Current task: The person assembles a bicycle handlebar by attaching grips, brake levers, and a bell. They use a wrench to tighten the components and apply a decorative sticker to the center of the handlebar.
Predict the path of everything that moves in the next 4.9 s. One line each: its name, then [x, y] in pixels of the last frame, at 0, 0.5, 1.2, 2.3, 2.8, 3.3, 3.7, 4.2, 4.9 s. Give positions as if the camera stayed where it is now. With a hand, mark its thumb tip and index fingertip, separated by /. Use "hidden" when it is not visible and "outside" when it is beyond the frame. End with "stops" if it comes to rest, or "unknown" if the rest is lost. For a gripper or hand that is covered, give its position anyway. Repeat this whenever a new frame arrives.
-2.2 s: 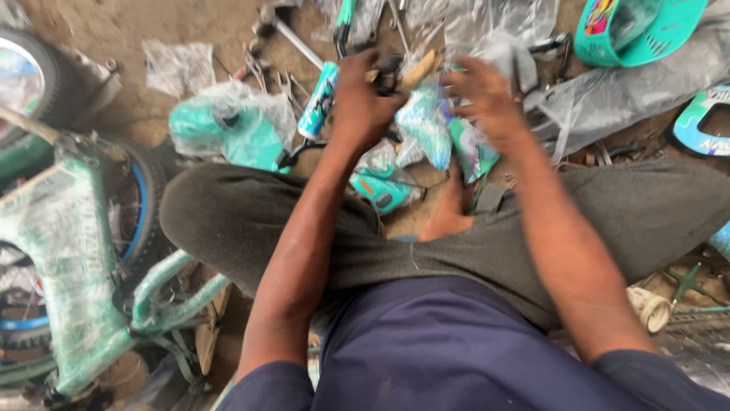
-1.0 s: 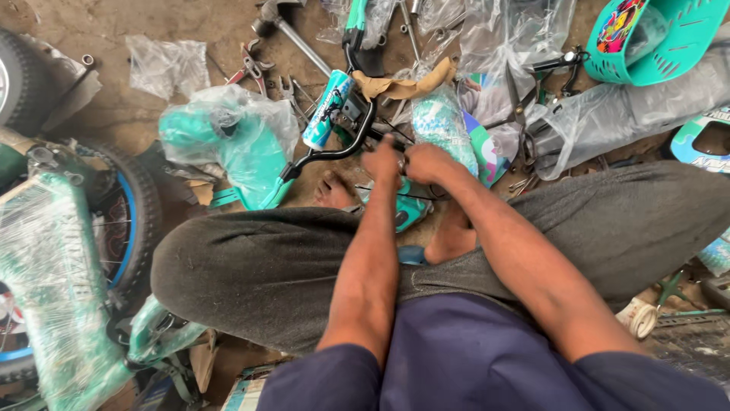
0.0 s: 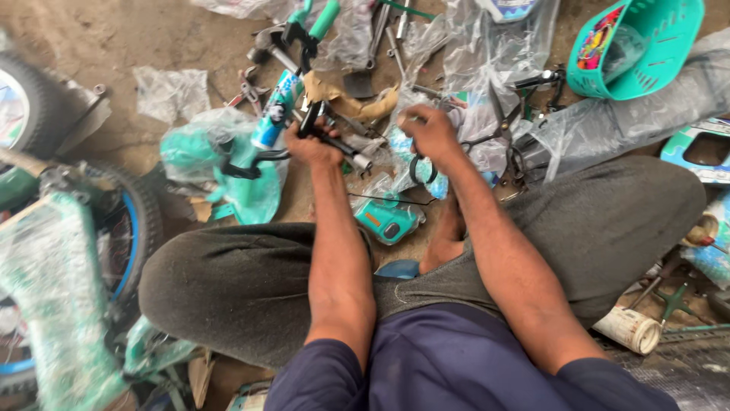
black handlebar with teal grips: [306, 114] [230, 171] [280, 178] [352, 195] [304, 135] [309, 143] [303, 139] [289, 134] [252, 138]
black plastic clamp bracket: [422, 166] [401, 177] [391, 180] [389, 146] [347, 103] [343, 96] hidden hidden hidden
small black stem cap: hidden hidden hidden [495, 195] [454, 151] [427, 173] [416, 155] [407, 150] [424, 151]
brown paper wrapping strip: [348, 100] [311, 57] [317, 17] [426, 33] [348, 11] [365, 11] [357, 14] [339, 6] [316, 25]
left hand: [290, 122]/[312, 116] [202, 114]/[224, 82] [241, 109]/[274, 83] [309, 98]/[359, 89] [255, 70]/[291, 58] [302, 56]/[311, 56] [296, 46]/[308, 58] [291, 58]/[312, 51] [229, 52]/[272, 50]
right hand: [401, 126]/[399, 116] [396, 131]/[374, 130] [431, 87]/[410, 81] [505, 145]/[468, 154] [440, 162]/[455, 142] [402, 172]/[412, 167] [458, 114]/[424, 125] [442, 88]/[400, 113] [425, 164]/[417, 133]

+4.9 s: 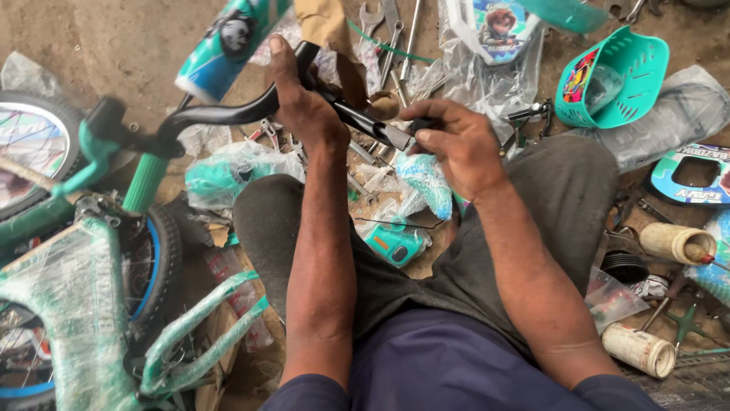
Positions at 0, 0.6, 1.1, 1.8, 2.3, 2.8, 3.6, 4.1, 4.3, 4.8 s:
black handlebar with teal grips: [302, 80] [355, 120] [331, 181] [427, 196] [424, 203] [410, 172] [402, 159] [422, 150] [419, 147] [411, 145]
small black stem cap: [422, 127] [402, 155] [482, 174] [607, 179] [581, 191] [519, 196] hidden hidden hidden hidden
brown paper wrapping strip: [336, 40] [405, 219] [409, 317] [457, 295] [444, 321] [430, 270] [418, 265] [430, 257] [426, 255] [422, 261]
left hand: [276, 51]/[305, 55] [372, 109]/[370, 123] [464, 182]/[456, 119] [514, 202]/[507, 190] [492, 216]/[494, 192] [492, 210]/[482, 194] [472, 183]/[471, 157] [498, 173]/[485, 157] stops
right hand: [423, 136]/[416, 114] [383, 165]/[398, 145] [474, 177]/[459, 165] [608, 185]/[588, 171] [566, 200]/[561, 193] [522, 169]/[509, 143] [466, 138]/[442, 131] [451, 135]/[435, 138] [446, 138]/[439, 145] [464, 117]/[446, 138]

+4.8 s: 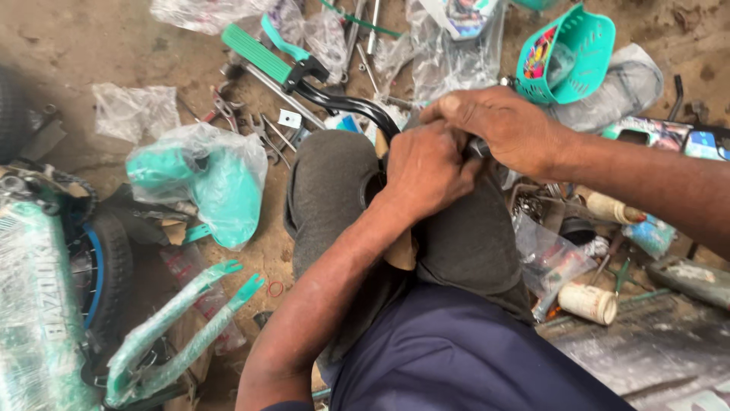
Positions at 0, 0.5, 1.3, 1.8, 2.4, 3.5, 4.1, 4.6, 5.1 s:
black handlebar with teal grips: [388, 128] [386, 132] [379, 123] [380, 130] [375, 141] [372, 139] [338, 140] [300, 151] [304, 157]
black plastic clamp bracket: hidden hidden hidden hidden hidden [393, 165] [351, 153] [336, 175] [351, 174]
brown paper wrapping strip: [401, 251] [403, 256] [397, 250] [398, 251] [391, 269] [434, 206] stops
left hand: [478, 159]/[462, 145] [465, 151]/[453, 144] [467, 134]/[450, 122] [462, 148]/[451, 132] [435, 163]/[419, 117] [278, 130]/[303, 130] [340, 96]/[351, 105] [348, 125]/[325, 153] [343, 127]/[325, 154]
right hand: [450, 99]/[424, 121] [504, 89]/[442, 118] [446, 84]/[429, 109] [431, 102]/[424, 113] [409, 107]/[410, 129] [479, 118]/[476, 104] [461, 126]/[449, 132] [387, 190]/[401, 170] [379, 177]/[386, 165]

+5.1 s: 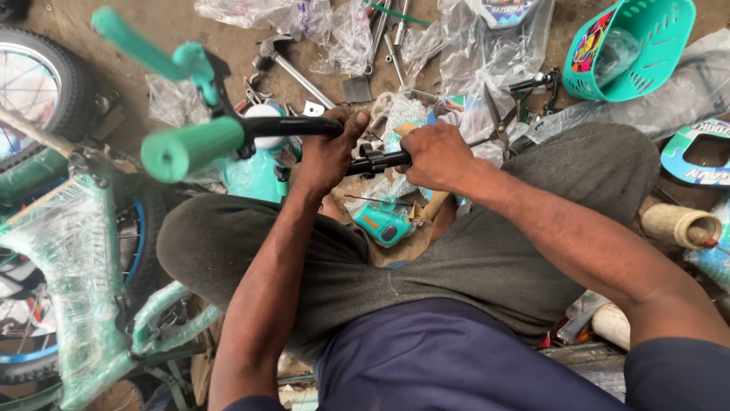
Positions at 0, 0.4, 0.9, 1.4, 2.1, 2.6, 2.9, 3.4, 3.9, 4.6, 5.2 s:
black handlebar with teal grips: [331, 143] [331, 141] [349, 161] [330, 150] [324, 141] [347, 149] [349, 143] [358, 164] [333, 194] [354, 163] [357, 160]
black plastic clamp bracket: [372, 161] [380, 150] [393, 168] [378, 160] [392, 144] [335, 161] [326, 158] hidden hidden hidden hidden
left hand: [366, 114]/[349, 141] [365, 115]/[360, 121] [407, 152]/[380, 146] [375, 121]/[356, 132] [350, 99]/[345, 122] [298, 86]/[359, 111] [319, 89]/[356, 117] [379, 152]/[387, 135] [430, 198]/[421, 178] [414, 158]/[413, 148] [421, 170]/[419, 158]
right hand: [405, 167]/[413, 156] [428, 176]/[435, 143] [417, 200]/[427, 192] [421, 166]/[423, 153] [413, 149]/[411, 117] [389, 175]/[365, 153] [371, 210]/[365, 164] [383, 210]/[380, 179] [424, 111]/[417, 79] [427, 161]/[420, 144] [432, 185]/[431, 174]

